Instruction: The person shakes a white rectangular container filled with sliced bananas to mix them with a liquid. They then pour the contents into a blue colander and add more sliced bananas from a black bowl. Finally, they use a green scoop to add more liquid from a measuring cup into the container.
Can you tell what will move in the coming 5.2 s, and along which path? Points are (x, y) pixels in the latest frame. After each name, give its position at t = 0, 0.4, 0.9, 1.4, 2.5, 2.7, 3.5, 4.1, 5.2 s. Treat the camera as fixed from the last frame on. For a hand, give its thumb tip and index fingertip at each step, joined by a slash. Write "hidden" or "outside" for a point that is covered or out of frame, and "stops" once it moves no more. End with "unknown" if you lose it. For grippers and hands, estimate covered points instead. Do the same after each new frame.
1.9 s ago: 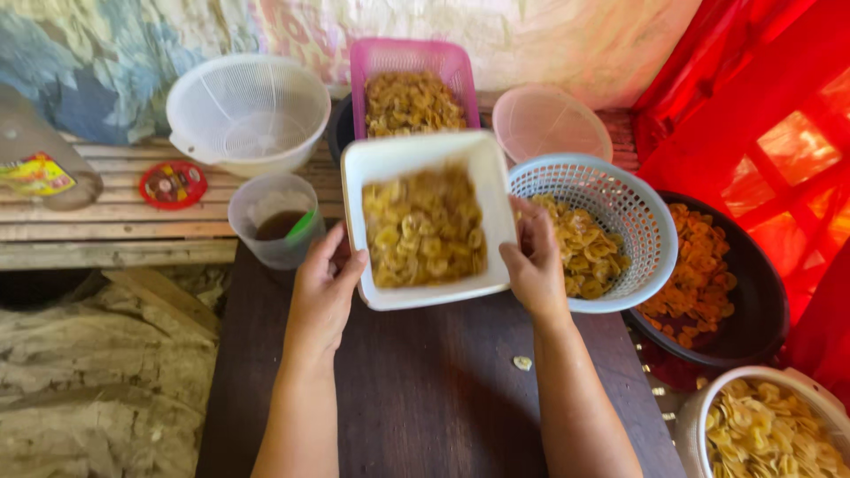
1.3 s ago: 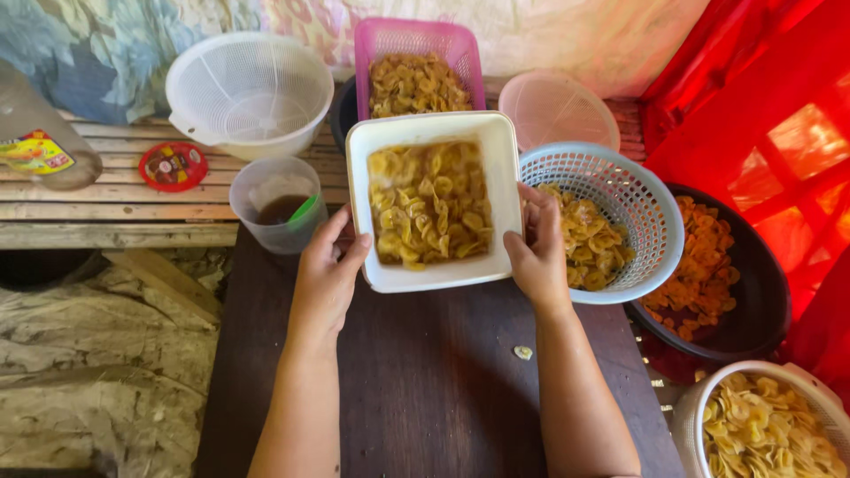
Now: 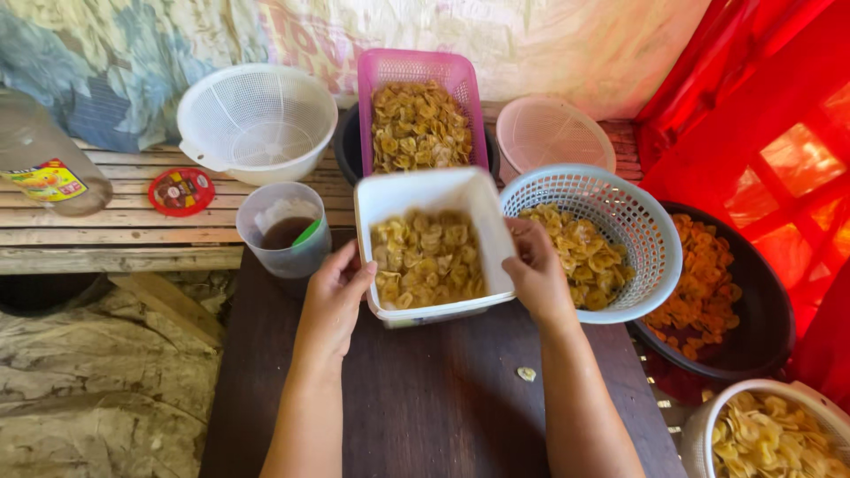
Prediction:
white rectangular plastic container: (434, 246) (439, 222) (437, 227) (436, 248) (623, 137) (684, 137) (670, 181) (688, 182) (693, 177)
batch of syrup-coated banana slices: (426, 259) (432, 224) (429, 239) (427, 260) (621, 154) (656, 158) (556, 250) stops
left hand: (375, 258)/(367, 227) (376, 264)/(367, 234) (376, 258)/(367, 227) (380, 261)/(372, 228) (502, 219)/(492, 196) (505, 247)/(475, 221) (503, 239)/(500, 222) (500, 241)/(497, 220) (499, 244)/(481, 214)
right hand: (504, 262)/(504, 220) (514, 256)/(522, 215) (511, 255)/(518, 217) (504, 263)/(505, 225) (713, 155)/(739, 120) (729, 178)/(733, 144) (689, 238)/(674, 222) (705, 242)/(691, 222) (709, 239)/(696, 219)

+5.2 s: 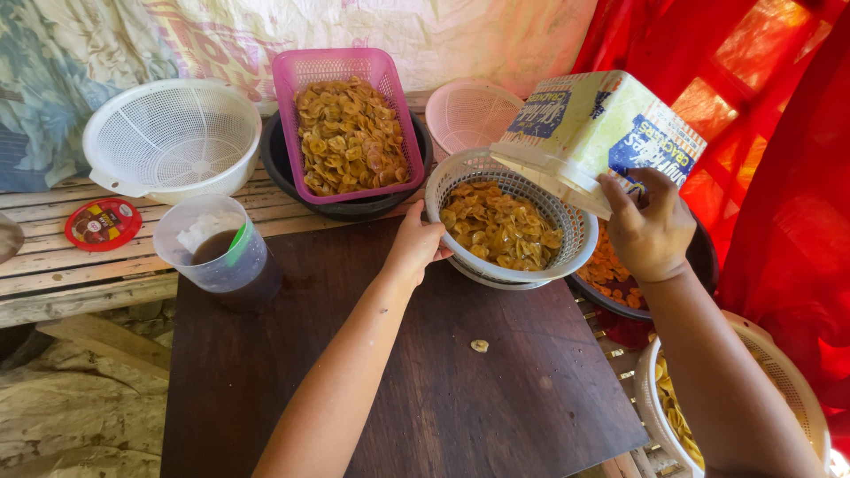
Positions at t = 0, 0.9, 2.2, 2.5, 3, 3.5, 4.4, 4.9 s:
white rectangular plastic container: (598, 139) (595, 137) (338, 271) (346, 270) (352, 267) (359, 262) (370, 261) (363, 268)
handful of banana slices: hidden hidden hidden hidden hidden (593, 280) (414, 201) (354, 291)
left hand: (441, 228)/(422, 202) (432, 201)/(413, 181) (289, 289)/(276, 271) (299, 286)/(284, 270) (303, 280)/(291, 266) (309, 273)/(297, 258) (310, 268)/(302, 254) (304, 280)/(288, 260)
right hand: (621, 195)/(604, 178) (650, 190)/(682, 137) (564, 246)/(571, 224) (588, 259)/(624, 237) (564, 276)/(586, 241) (584, 253)/(593, 241) (399, 195)/(396, 164) (443, 182)/(431, 180)

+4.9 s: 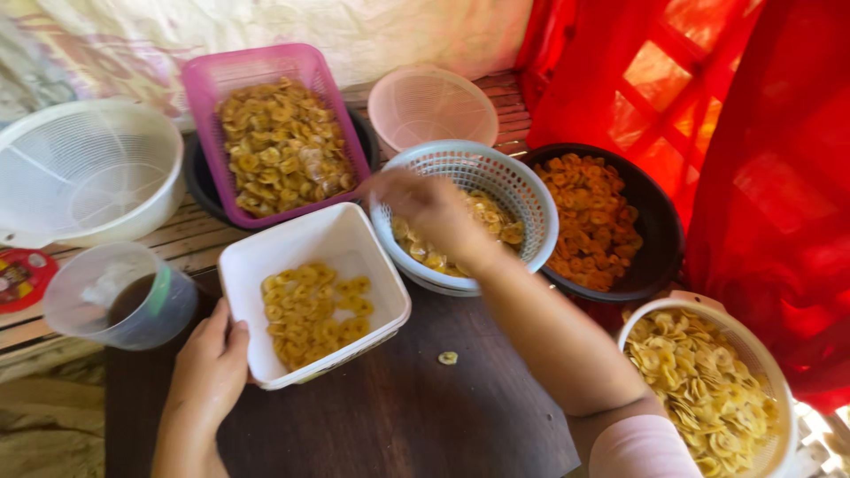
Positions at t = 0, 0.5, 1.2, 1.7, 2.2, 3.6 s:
green scoop: (158, 292) (158, 292) (158, 292) (158, 292) (158, 292) (175, 297)
handful of banana slices: hidden hidden hidden (596, 240) (614, 171) hidden
left hand: (242, 321)/(224, 297) (249, 317)/(230, 290) (244, 318)/(233, 292) (247, 317)/(230, 290) (241, 316)/(229, 293) (80, 314)/(88, 323)
right hand: (383, 197)/(371, 194) (527, 228)/(535, 210) (536, 244)/(558, 217) (584, 225)/(591, 211) (603, 165)/(606, 138) (158, 307)/(153, 273)

